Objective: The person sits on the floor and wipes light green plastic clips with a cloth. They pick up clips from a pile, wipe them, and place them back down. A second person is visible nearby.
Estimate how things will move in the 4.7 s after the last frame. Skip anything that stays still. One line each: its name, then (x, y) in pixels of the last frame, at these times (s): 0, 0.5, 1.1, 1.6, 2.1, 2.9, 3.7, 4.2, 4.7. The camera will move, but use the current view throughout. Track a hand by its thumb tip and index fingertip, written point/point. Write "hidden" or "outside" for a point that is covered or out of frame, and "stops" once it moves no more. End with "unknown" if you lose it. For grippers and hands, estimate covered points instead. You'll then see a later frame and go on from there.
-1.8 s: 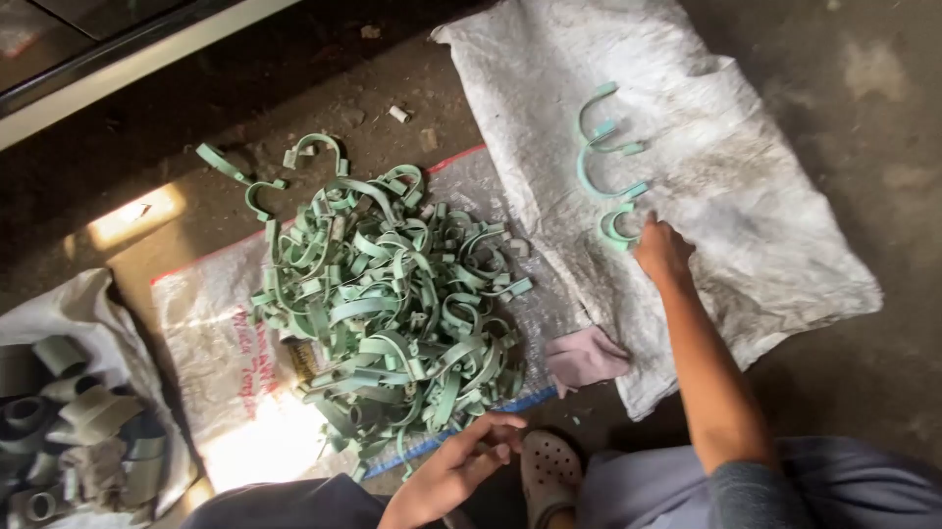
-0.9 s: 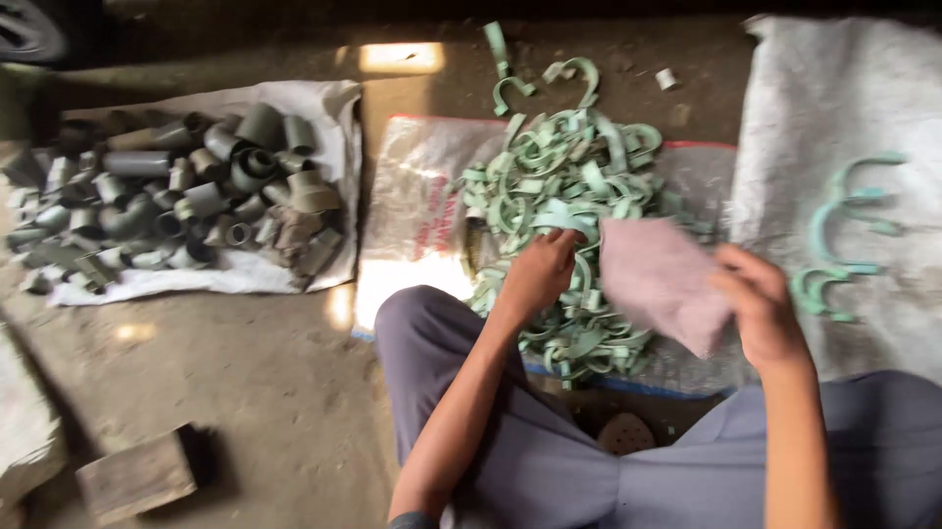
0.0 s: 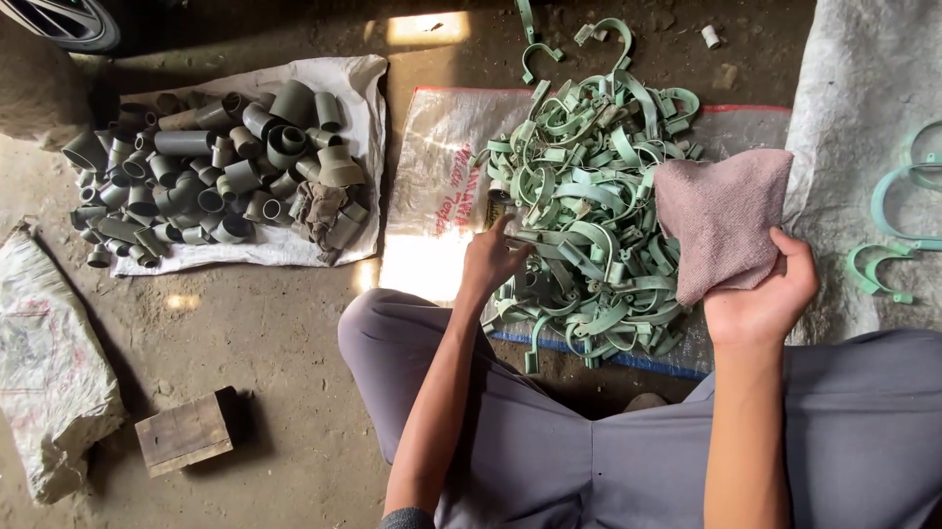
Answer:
pink cloth: (721, 220) (916, 311) outside outside (875, 254) (813, 250) (853, 277) (819, 302) (818, 272)
large light green plastic clip: (556, 244) (564, 255) (596, 200) (675, 261) (674, 283) (648, 261) (665, 261) (640, 227) (653, 284)
left hand: (534, 247)/(516, 215) (539, 253)/(510, 208) (537, 235)/(534, 210) (604, 260)/(591, 214) (605, 269)/(600, 220) (593, 252)/(598, 229) (598, 257)/(607, 231) (577, 237)/(572, 210) (618, 282)/(626, 260)
right hand: (772, 231)/(768, 205) (855, 265)/(839, 226) (863, 280)/(849, 235) (843, 300)/(853, 280) (775, 255)/(765, 251) (706, 271)/(705, 264) (762, 258)/(781, 251) (691, 258)/(696, 227) (799, 255)/(800, 241)

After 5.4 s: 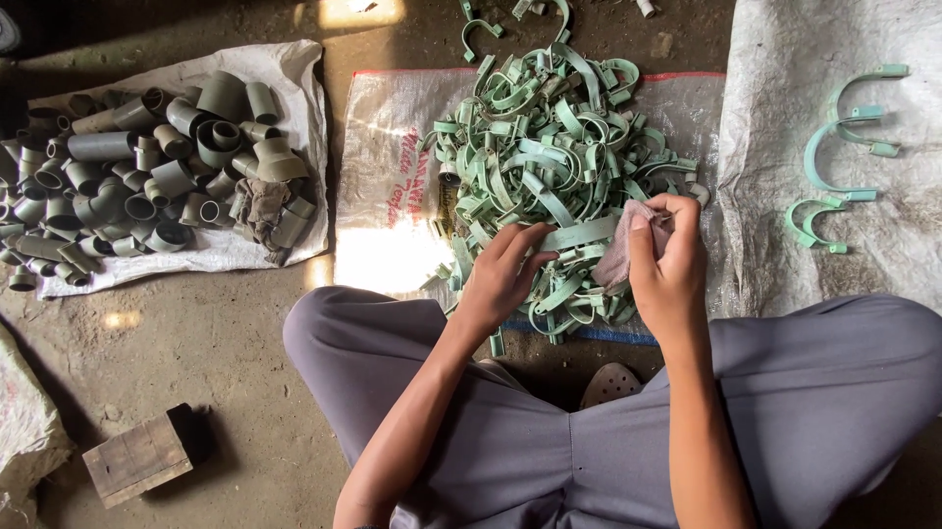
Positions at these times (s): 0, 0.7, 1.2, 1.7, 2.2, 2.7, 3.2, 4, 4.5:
pink cloth: (627, 244) (616, 239) (623, 234) (630, 229) (621, 232) (605, 248) (647, 248) (644, 262) (637, 253)
large light green plastic clip: (583, 232) (577, 239) (585, 240) (584, 240) (575, 238) (563, 237) (566, 236) (576, 237) (577, 247)
left hand: (556, 253)/(553, 226) (558, 251)/(555, 232) (559, 251)/(559, 234) (557, 256)/(554, 239) (549, 251)/(548, 238) (543, 249)/(539, 236) (540, 248)/(536, 229) (539, 259)/(535, 240) (544, 264)/(541, 248)
right hand: (639, 223)/(650, 210) (626, 229)/(604, 232) (635, 230)/(615, 238) (649, 221)/(624, 231) (647, 225)/(618, 238) (627, 240)/(600, 247) (655, 231)/(652, 227) (642, 233)/(645, 219) (629, 240)/(616, 233)

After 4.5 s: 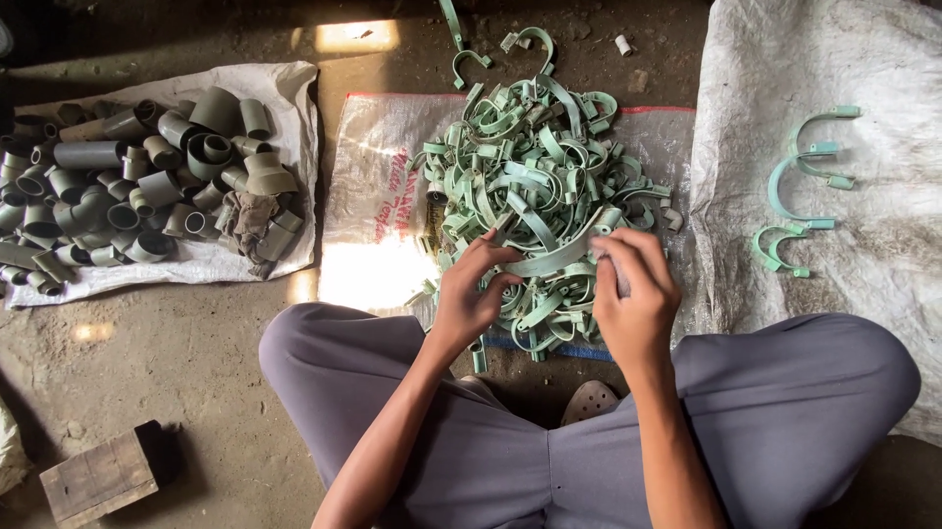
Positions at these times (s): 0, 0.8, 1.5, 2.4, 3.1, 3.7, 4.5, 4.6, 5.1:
pink cloth: (612, 264) (597, 252) (658, 289) (584, 303) (597, 293) (586, 294) (557, 304) (557, 305) (561, 315)
large light green plastic clip: (556, 259) (554, 272) (541, 259) (545, 304) (552, 284) (516, 221) (525, 246) (534, 252) (533, 249)
left hand: (526, 275)/(523, 260) (536, 280)/(536, 267) (484, 252)/(497, 238) (513, 267)/(533, 269) (508, 262)/(530, 254) (484, 239)/(502, 234) (505, 258)/(530, 256) (514, 264)/(537, 260) (513, 263)/(536, 261)
right hand: (605, 252)/(593, 246) (601, 248)/(583, 253) (678, 247)/(686, 229) (557, 297)/(548, 301) (584, 281)/(569, 281) (559, 286)/(550, 277) (530, 287)/(516, 290) (534, 285)/(520, 291) (542, 307)/(526, 308)

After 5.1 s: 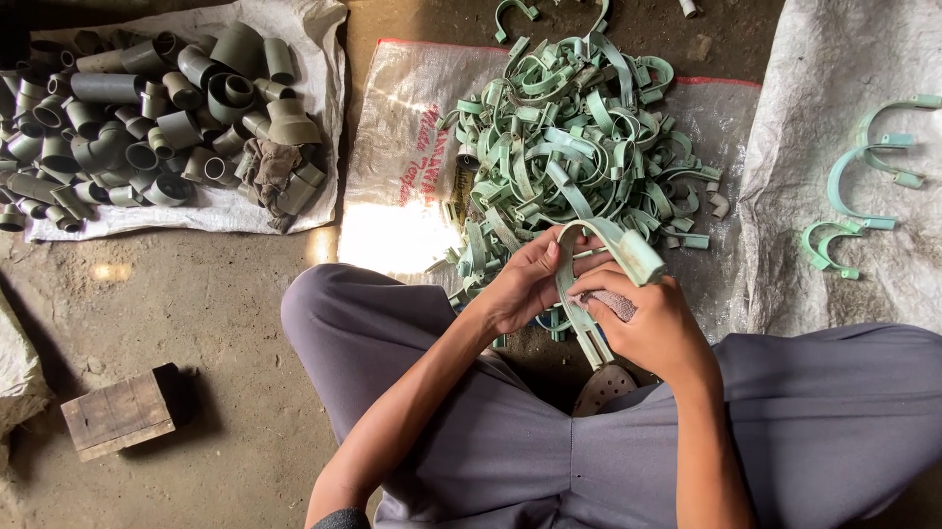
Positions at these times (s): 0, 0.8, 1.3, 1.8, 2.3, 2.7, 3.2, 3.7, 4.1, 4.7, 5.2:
large light green plastic clip: (578, 226) (584, 228) (591, 234) (590, 236) (592, 245) (592, 252) (587, 240) (573, 227) (580, 232) (566, 221) (575, 231)
left hand: (556, 240)/(580, 239) (564, 238)/(591, 235) (564, 252)/(585, 250) (569, 246)/(594, 248) (573, 249)/(596, 251) (580, 256)/(600, 255) (567, 252)/(585, 242) (555, 238)/(575, 223) (561, 248)/(573, 227) (540, 238)/(554, 218) (556, 246)/(568, 223)
right hand: (589, 292)/(571, 291) (581, 280)/(566, 277) (581, 277)/(566, 268) (580, 284)/(567, 284) (582, 301)/(577, 307) (594, 324)/(584, 325) (587, 298)/(573, 300) (592, 307)/(578, 313) (598, 287)/(584, 296) (605, 291)/(594, 293) (598, 291)/(581, 293)

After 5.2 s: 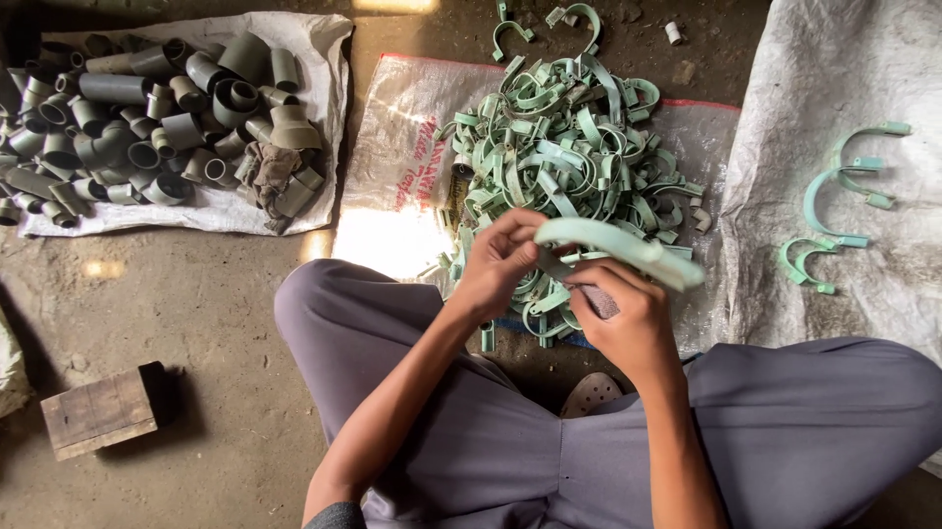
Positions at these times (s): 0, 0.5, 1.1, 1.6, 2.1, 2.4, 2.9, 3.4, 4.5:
pink cloth: (598, 300) (618, 299) (614, 288) (624, 287) (635, 270) (635, 262) (624, 257) (641, 260) (638, 285)
large light green plastic clip: (561, 229) (540, 208) (536, 210) (541, 204) (562, 218) (577, 239) (583, 242) (588, 244) (557, 251)
left hand: (543, 242)/(554, 222) (517, 222)/(529, 203) (515, 224)/(530, 205) (523, 220)/(537, 207) (548, 232)/(569, 229) (566, 248)/(590, 249) (572, 257)/(593, 264) (574, 255)/(588, 267) (545, 223)/(590, 236)
right hand: (581, 283)/(565, 285) (598, 288)/(583, 286) (600, 278)/(582, 276) (607, 277)/(592, 276) (615, 249)/(621, 236) (627, 242)/(633, 231) (608, 243)/(602, 232) (634, 238)/(627, 223) (626, 259)/(620, 245)

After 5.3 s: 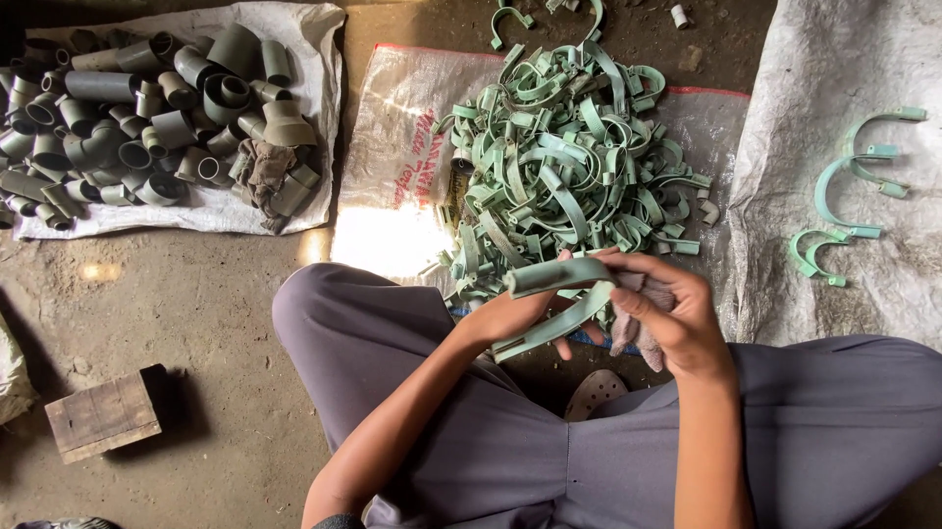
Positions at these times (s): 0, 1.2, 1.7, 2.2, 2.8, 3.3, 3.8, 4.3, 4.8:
pink cloth: (639, 314) (629, 296) (611, 279) (618, 269) (613, 274) (628, 251) (623, 247) (600, 263) (616, 252)
large light green plastic clip: (592, 276) (593, 209) (615, 223) (631, 219) (630, 220) (624, 218) (621, 220) (626, 223) (633, 223)
left hand: (574, 253)/(618, 270) (568, 267)/(568, 240) (558, 278)/(604, 289) (575, 283)/(612, 292) (574, 272)/(612, 278) (572, 271)/(611, 273) (569, 266)/(600, 258) (578, 262)/(589, 247) (594, 261)/(600, 243)
right hand: (607, 293)/(600, 260) (619, 259)/(624, 244) (594, 260)/(588, 247) (600, 251)/(600, 240) (588, 251)/(586, 246) (616, 234)/(612, 232) (624, 229)/(617, 221) (595, 250)/(588, 239) (618, 245)/(607, 232)

